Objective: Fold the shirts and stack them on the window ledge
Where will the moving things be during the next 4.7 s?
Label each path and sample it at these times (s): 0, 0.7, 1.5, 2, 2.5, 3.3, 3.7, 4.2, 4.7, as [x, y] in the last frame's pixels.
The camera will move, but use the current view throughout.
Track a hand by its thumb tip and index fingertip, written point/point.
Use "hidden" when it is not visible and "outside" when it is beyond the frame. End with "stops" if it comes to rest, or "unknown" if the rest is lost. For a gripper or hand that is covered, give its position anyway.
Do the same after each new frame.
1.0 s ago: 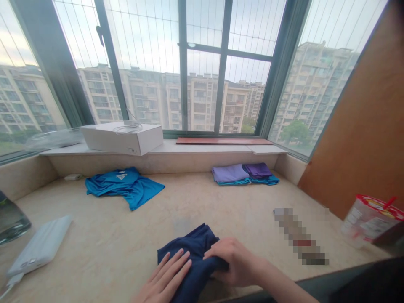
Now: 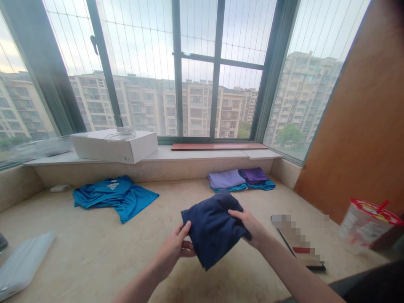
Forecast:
navy blue shirt: [213, 227] [221, 177] [223, 181] stops
bright blue printed T-shirt: [117, 197] [117, 197] [112, 199] [125, 202] [131, 205] [211, 265] [208, 262] [209, 266] [183, 253]
left hand: [193, 223]/[195, 226] [187, 223]/[185, 236] [161, 211]/[157, 207] [165, 213]/[166, 218] [167, 208]/[163, 201] [179, 247]/[182, 223] [167, 216]/[174, 216] [162, 219]/[164, 207] unknown
right hand: [227, 210]/[223, 206] [219, 179]/[218, 173] [211, 226]/[204, 226] [207, 230]/[200, 226] [207, 228]/[201, 225] [208, 210]/[207, 219] [208, 203]/[206, 201] [215, 212]/[210, 218] [245, 196]/[241, 200]

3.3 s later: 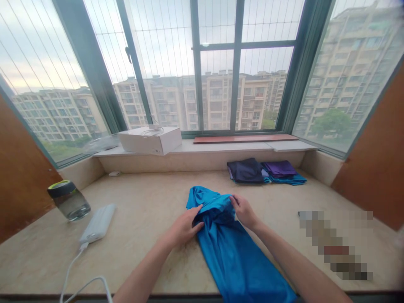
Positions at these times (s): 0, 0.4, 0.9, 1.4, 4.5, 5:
bright blue printed T-shirt: [230, 244] [228, 241] [229, 245] [206, 227] hidden [200, 247]
left hand: [202, 225]/[204, 207] [192, 198]/[197, 199] [188, 201]/[189, 191] unknown
right hand: [228, 197]/[227, 205] [228, 191]/[226, 188] [234, 199]/[230, 204] [265, 184]/[260, 188] [238, 273]/[226, 263] [228, 247]/[225, 228]

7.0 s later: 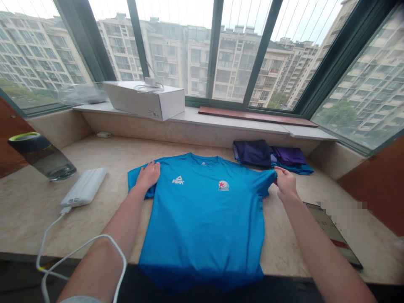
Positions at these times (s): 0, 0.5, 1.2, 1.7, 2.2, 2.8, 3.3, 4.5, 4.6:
left hand: [159, 165]/[159, 164] [165, 170]/[158, 163] [150, 170]/[147, 169] [139, 174]/[142, 172] [147, 166]/[147, 159] [181, 174]/[183, 169] [204, 179]/[202, 181] unknown
right hand: [273, 166]/[273, 167] [236, 181]/[235, 177] [232, 179]/[227, 184] [218, 180]/[221, 171] [213, 187]/[214, 175] stops

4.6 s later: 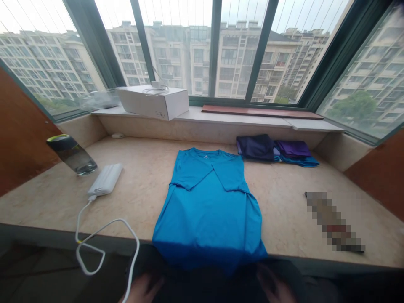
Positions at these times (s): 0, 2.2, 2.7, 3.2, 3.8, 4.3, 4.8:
bright blue printed T-shirt: [209, 206] hidden [214, 220] [210, 190] [208, 205] [208, 218] [220, 234]

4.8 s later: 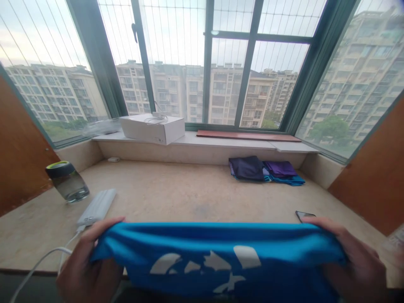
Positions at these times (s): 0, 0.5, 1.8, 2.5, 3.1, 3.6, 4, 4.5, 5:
bright blue printed T-shirt: [218, 261] [212, 227] [204, 215] [210, 228] [209, 225] [211, 234] [208, 215] [205, 210] [203, 210]
left hand: [120, 243]/[118, 214] [170, 194]/[173, 186] [177, 261]/[181, 237] [149, 290]/[168, 276] [164, 268]/[170, 260] [168, 244]/[171, 239] [182, 187]/[182, 187] [177, 186]/[177, 183] [177, 193]/[178, 194]
right hand: [316, 246]/[304, 224] [240, 198]/[238, 188] [221, 209]/[215, 201] [265, 286]/[242, 273] [263, 286]/[246, 274] [278, 267]/[269, 263] [236, 189]/[235, 188] [231, 185]/[231, 180] [221, 211]/[216, 201]

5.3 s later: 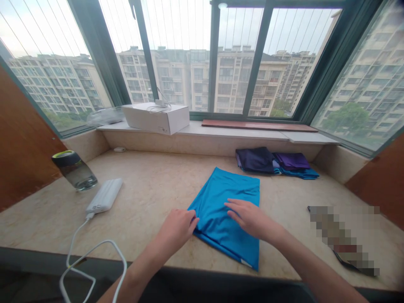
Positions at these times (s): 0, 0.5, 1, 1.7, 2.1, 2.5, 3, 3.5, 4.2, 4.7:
bright blue printed T-shirt: [229, 212] [232, 213] [230, 214] [229, 229] [238, 244] [235, 223] [233, 226] [236, 231] [237, 253] [233, 233]
left hand: [198, 219]/[194, 227] [187, 224]/[200, 213] [184, 229]/[201, 210] [194, 267]/[206, 251] unknown
right hand: [230, 213]/[224, 205] [201, 238]/[200, 230] [194, 245]/[189, 230] [273, 288]/[259, 275] [294, 266]/[284, 258] [260, 197]/[259, 191] [248, 244]/[240, 228] [272, 273]/[243, 251] [260, 274]/[251, 267] [248, 218]/[249, 207]

